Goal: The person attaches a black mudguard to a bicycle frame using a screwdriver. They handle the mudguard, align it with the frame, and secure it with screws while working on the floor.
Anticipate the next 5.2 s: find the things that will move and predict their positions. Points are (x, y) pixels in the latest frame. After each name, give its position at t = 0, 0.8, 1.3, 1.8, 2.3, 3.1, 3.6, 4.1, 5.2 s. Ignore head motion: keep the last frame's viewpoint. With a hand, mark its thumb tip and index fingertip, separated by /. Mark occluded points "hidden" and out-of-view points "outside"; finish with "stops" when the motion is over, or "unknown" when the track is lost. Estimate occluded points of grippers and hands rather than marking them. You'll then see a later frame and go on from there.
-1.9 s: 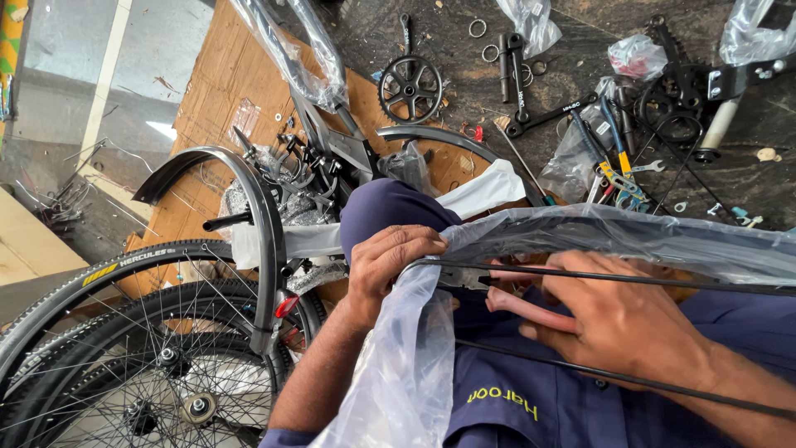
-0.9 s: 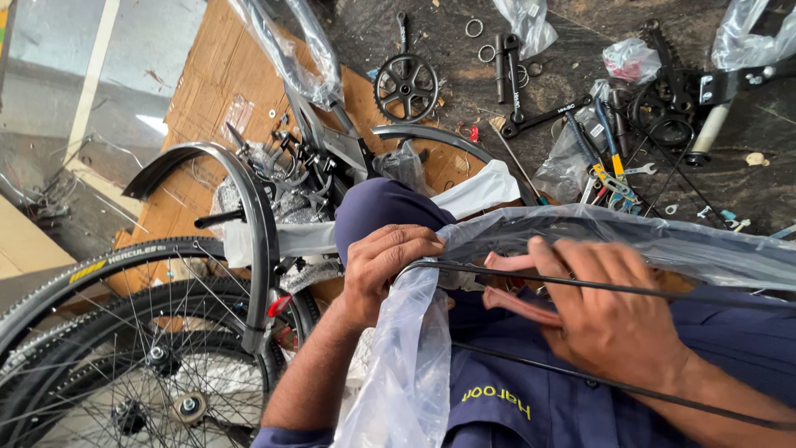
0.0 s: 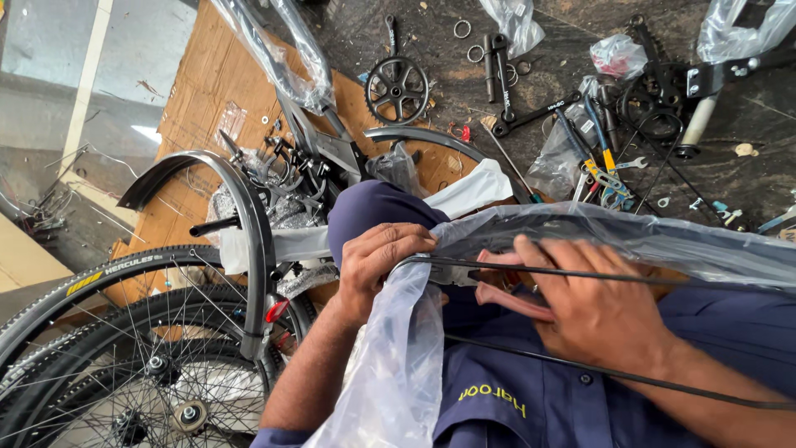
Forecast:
pliers with pinkish-red handles: (495, 279) (496, 278) (498, 281) (503, 274) (630, 186) (515, 229) (519, 246) stops
long plastic-wrapped mudguard with stays: (566, 225) (571, 224) (576, 223) (589, 233) (336, 176) (264, 202) (299, 157) stops
small metal clamp with bolt: hidden hidden hidden hidden hidden hidden hidden (688, 192) (553, 200)
left hand: (437, 286)/(430, 243) (434, 281)/(428, 240) (439, 282)/(428, 237) (435, 273)/(429, 229) (194, 192)/(171, 170) (188, 330)/(199, 314) unknown
right hand: (533, 310)/(521, 240) (530, 294)/(523, 237) (525, 276)/(525, 236) (535, 284)/(520, 227) (616, 208)/(640, 179) (515, 248)/(523, 223) (507, 253)/(521, 247) (677, 188)/(693, 194) (549, 207)/(547, 190)

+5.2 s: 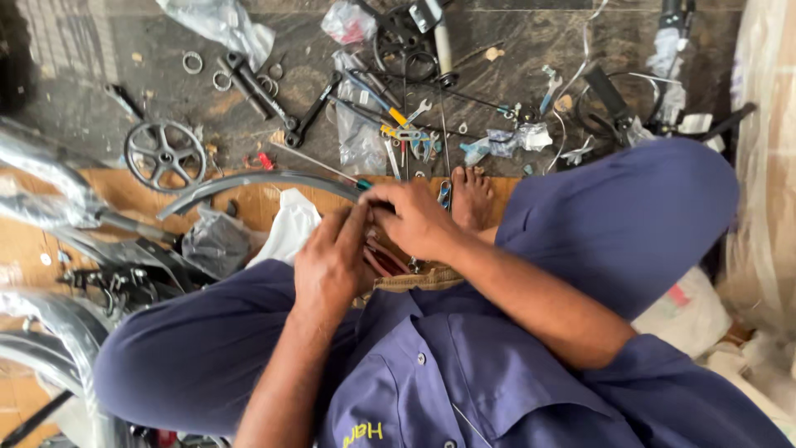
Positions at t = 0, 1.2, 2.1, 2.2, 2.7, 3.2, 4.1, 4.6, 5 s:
left hand: (366, 236)/(361, 196) (364, 215)/(359, 188) (371, 220)/(365, 189) (371, 221)/(366, 189) (375, 218)/(370, 194) (361, 204)/(353, 188) stops
right hand: (373, 212)/(364, 198) (368, 200)/(369, 191) (375, 204)/(375, 194) (372, 209)/(376, 196) (378, 205)/(379, 195) (386, 198)/(377, 202) (384, 196)/(381, 197) (382, 200)/(381, 198) (382, 202)/(383, 196)

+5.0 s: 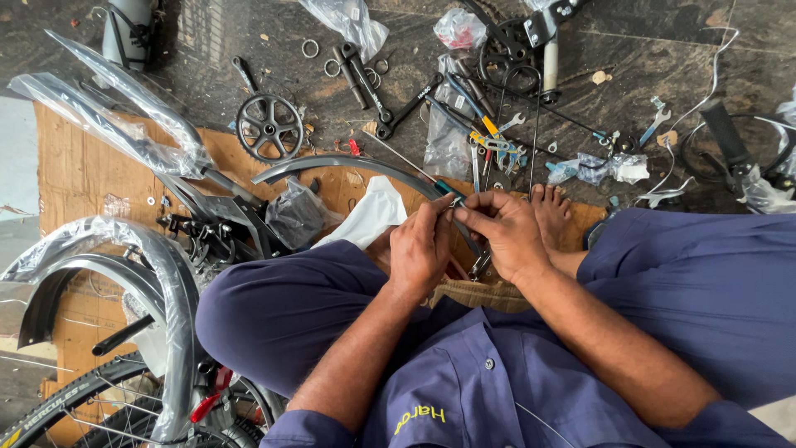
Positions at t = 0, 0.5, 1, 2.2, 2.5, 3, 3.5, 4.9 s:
short black mudguard: (361, 162) (361, 162) (361, 162) (370, 282) (374, 300) (383, 207) (408, 216) (460, 214)
small metal clamp with bolt: (455, 203) (457, 207) (472, 199) hidden hidden hidden (439, 238) (488, 225)
left hand: (450, 215)/(448, 199) (454, 217)/(449, 214) (463, 221)/(461, 205) (379, 273)/(381, 269) (367, 320)/(377, 273) (400, 257)/(390, 222) (432, 268)/(429, 234) (462, 225)/(470, 210)
right hand: (463, 211)/(464, 205) (465, 214)/(465, 205) (495, 196)/(495, 190) (420, 287)/(403, 226) (399, 338)/(385, 287) (457, 251)/(454, 199) (451, 249)/(447, 238) (490, 232)/(480, 177)

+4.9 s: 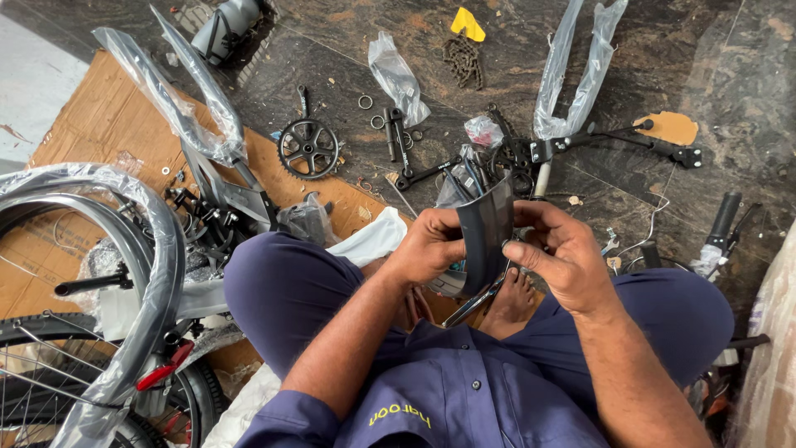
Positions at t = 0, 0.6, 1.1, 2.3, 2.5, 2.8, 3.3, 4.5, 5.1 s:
short black mudguard: (485, 234) (481, 228) (484, 219) (494, 206) (493, 208) (494, 210) (490, 212) (486, 211) (482, 202)
small metal clamp with bolt: (507, 245) (507, 241) (508, 235) (517, 221) (517, 221) (515, 230) (516, 221) stops
left hand: (485, 243)/(494, 233) (484, 240)/(489, 236) (489, 230)/(498, 222) (499, 240)/(505, 230) (497, 241)/(504, 229) (501, 246)/(508, 234) (501, 245)/(504, 230) (494, 249)/(499, 232) (494, 246)/(496, 230)
right hand: (511, 248)/(509, 211) (515, 246)/(514, 206) (519, 238)/(520, 199) (516, 222)/(533, 212) (521, 226)/(532, 214) (514, 227)/(528, 225) (518, 227)/(532, 216) stops

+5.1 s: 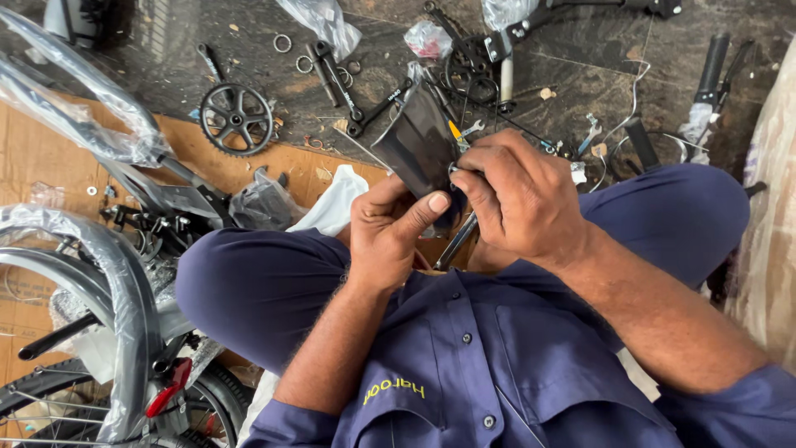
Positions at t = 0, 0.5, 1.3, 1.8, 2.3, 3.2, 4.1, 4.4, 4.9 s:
short black mudguard: (420, 149) (420, 148) (422, 155) (422, 153) (421, 152) (400, 140) (279, 173) (282, 175) (275, 179)
small metal clamp with bolt: (454, 171) (452, 170) (448, 170) (448, 177) (448, 184) (432, 176) (293, 183) (283, 167) (276, 167)
thin black wire mudguard stay: hidden hidden hidden hidden hidden hidden (492, 142) (476, 147) (428, 194)
left hand: (442, 201)/(441, 180) (446, 200)/(443, 177) (440, 198)/(440, 177) (443, 199)/(442, 178) (442, 200)/(440, 176) (430, 193)/(427, 168) (270, 191)/(250, 172) (252, 174)/(252, 164) (252, 161)/(234, 146)
right hand: (457, 173)/(469, 161) (455, 159)/(472, 151) (450, 169)/(461, 156) (443, 173)/(468, 157) (449, 156)/(468, 164) (433, 150)/(451, 153) (478, 142)/(490, 136) (469, 137)/(470, 134) (454, 178)/(456, 166)

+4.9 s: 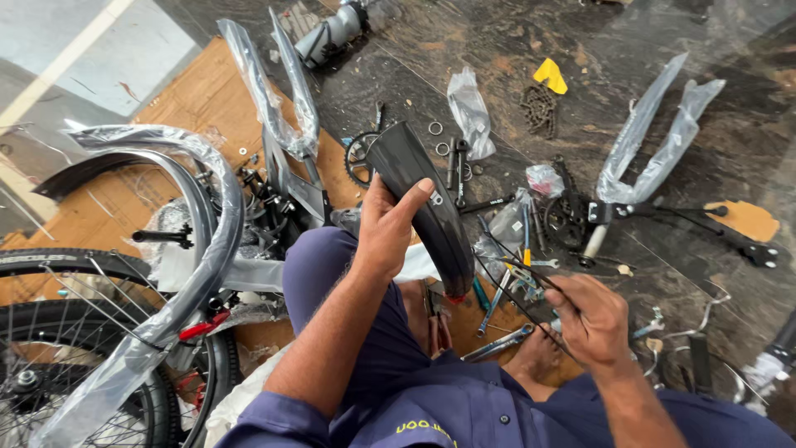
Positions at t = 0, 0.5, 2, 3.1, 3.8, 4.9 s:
short black mudguard: (429, 205) (428, 220) (456, 215) (497, 223) (504, 232) (509, 232)
small metal clamp with bolt: (435, 198) (432, 221) (464, 215) (513, 249) (520, 256) (528, 254)
thin black wire mudguard stay: (522, 284) (492, 282) (506, 253) (523, 293) (528, 301) (515, 264)
left hand: (426, 185)/(417, 169) (428, 204)/(420, 169) (474, 231)/(447, 181) (513, 266)/(481, 206) (521, 277)/(501, 220) (516, 268)/(501, 221)
right hand: (552, 284)/(558, 276) (492, 268)/(490, 262) (533, 288)/(544, 279) (519, 263)/(539, 254) (518, 274)/(541, 247) (536, 268)/(540, 260)

